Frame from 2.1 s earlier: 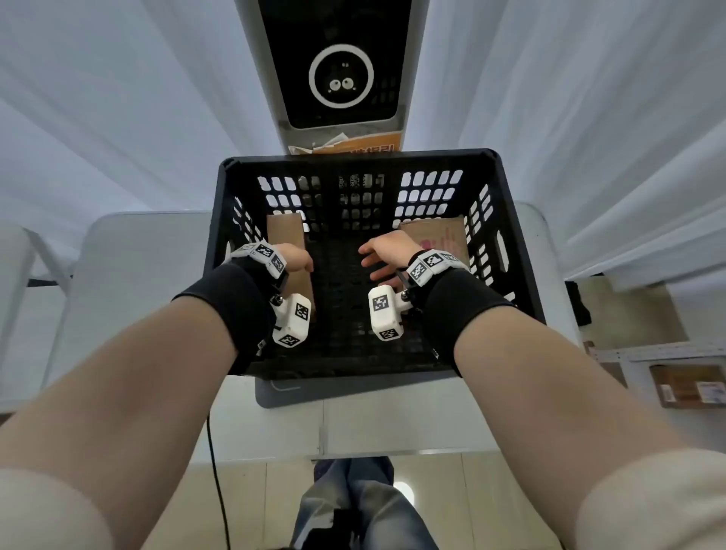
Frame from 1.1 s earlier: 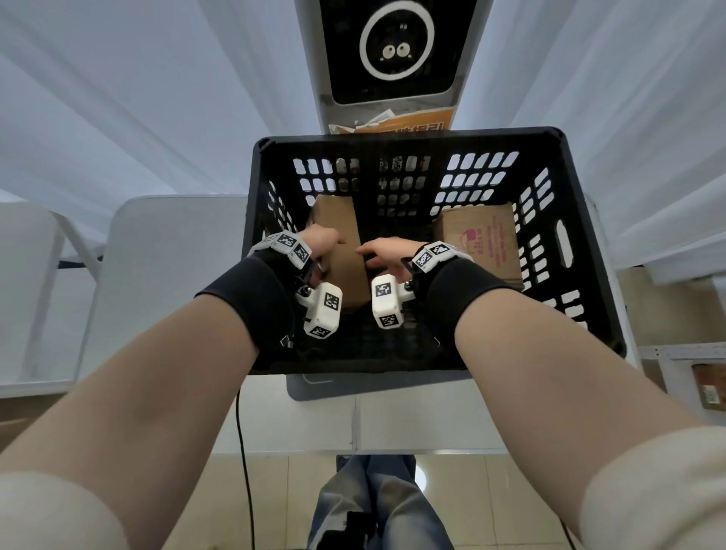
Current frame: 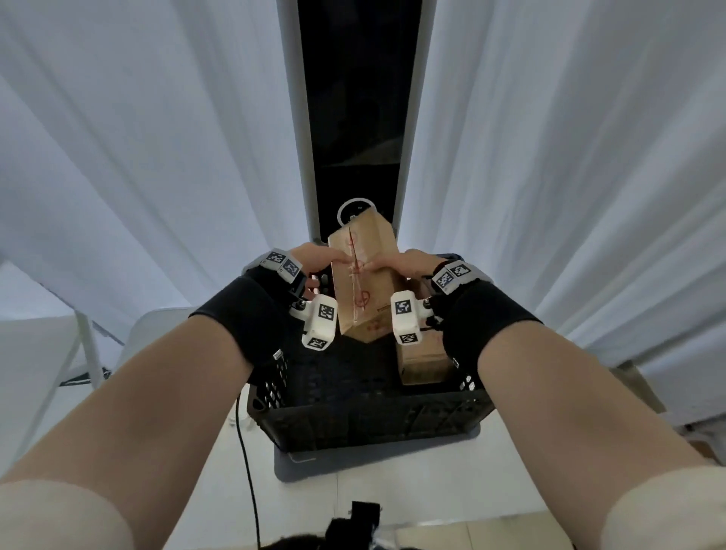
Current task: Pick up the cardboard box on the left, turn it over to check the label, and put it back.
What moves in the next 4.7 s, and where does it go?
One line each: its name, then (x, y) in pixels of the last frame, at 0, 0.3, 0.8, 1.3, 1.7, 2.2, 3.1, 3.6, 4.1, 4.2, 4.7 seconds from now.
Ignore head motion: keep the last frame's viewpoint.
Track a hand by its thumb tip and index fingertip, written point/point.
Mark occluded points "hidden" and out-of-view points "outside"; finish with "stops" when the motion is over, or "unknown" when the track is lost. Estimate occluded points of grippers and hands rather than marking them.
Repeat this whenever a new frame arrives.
narrow cardboard box: (366, 274) (375, 252) (395, 239) (413, 276) (386, 293) (379, 299) (341, 304) (328, 309) (328, 310) (329, 311) (330, 331)
left hand: (356, 260)/(340, 264) (357, 223)/(351, 239) (378, 195)/(363, 216) (358, 176)/(364, 209) (351, 211)/(355, 229) (343, 269)/(351, 284) (332, 302)/(334, 318) (322, 312)/(319, 328) (323, 310)/(317, 319) (325, 309)/(315, 313) (380, 305)/(371, 308)
right hand: (362, 264)/(383, 268) (375, 226)/(379, 238) (392, 219)/(387, 224) (407, 224)/(399, 224) (398, 238)/(387, 242) (381, 278)/(373, 285) (348, 304)/(341, 312) (333, 312)/(330, 322) (339, 312)/(337, 321) (346, 310)/(345, 318) (404, 307)/(404, 313)

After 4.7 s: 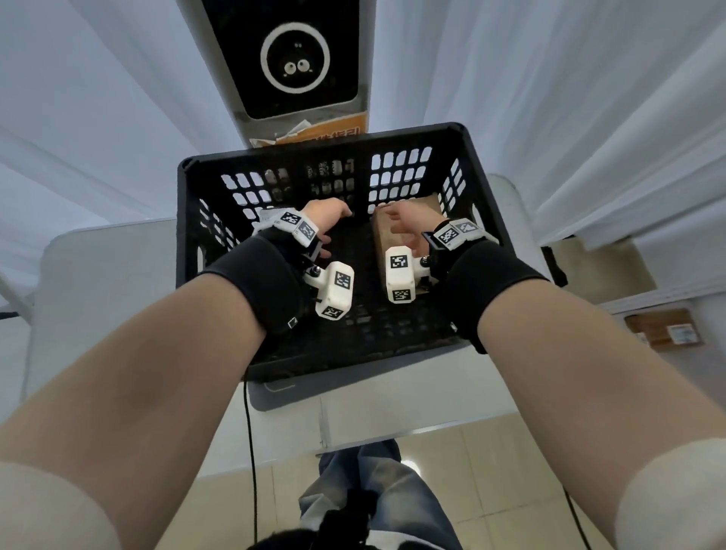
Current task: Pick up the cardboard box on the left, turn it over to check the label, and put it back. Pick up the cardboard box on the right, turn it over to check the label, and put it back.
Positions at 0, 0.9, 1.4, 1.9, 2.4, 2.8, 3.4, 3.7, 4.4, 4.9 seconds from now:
narrow cardboard box: (267, 274) (270, 307) stops
wide cardboard box with pink print: (403, 238) (413, 240) (395, 247) (394, 219) (403, 176) (403, 125) (359, 118) (368, 114) (419, 76) (395, 79)
left hand: (349, 214)/(339, 217) (397, 224)/(382, 228) (376, 220)/(354, 232) (369, 205)/(346, 208) (367, 96)/(358, 123) outside/(323, 43) (356, 9)/(312, 44) outside/(279, 24) outside/(325, 62) outside/(326, 59)
right hand: (384, 214)/(384, 219) (413, 226)/(417, 227) (408, 217)/(409, 221) (415, 174)/(420, 177) (453, 103)/(439, 129) outside/(474, 44) (481, 39)/(466, 72) (466, 26)/(452, 78) outside/(476, 43) outside/(432, 45)

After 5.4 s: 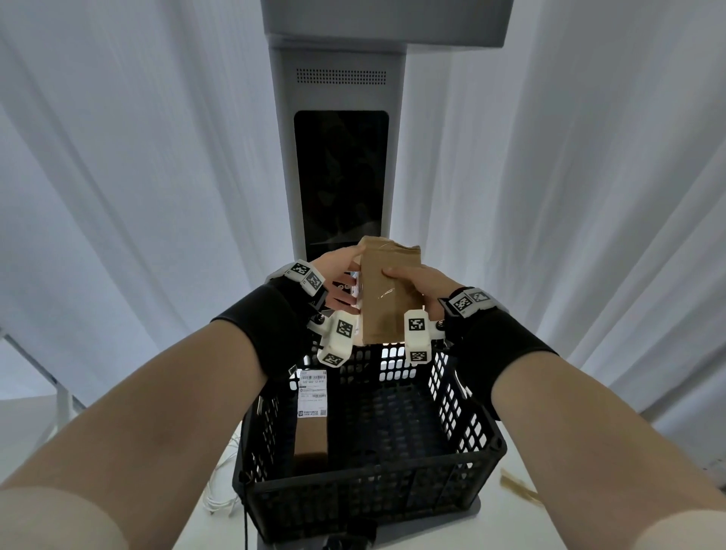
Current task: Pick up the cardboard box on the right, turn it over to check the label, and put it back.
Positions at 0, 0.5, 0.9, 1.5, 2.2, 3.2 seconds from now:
wide cardboard box with pink print: (388, 290) (388, 298) (384, 289) (380, 288) (394, 336) (405, 385)
left hand: (376, 249)/(369, 277) (363, 256)/(361, 277) (377, 268)/(364, 283) (380, 267)/(360, 283) (379, 304)/(377, 323) (394, 358)/(384, 372)
right hand: (379, 272)/(388, 275) (412, 243)/(401, 265) (412, 241)/(407, 260) (406, 250)/(412, 279) (423, 313)/(420, 326) (426, 370)/(425, 373)

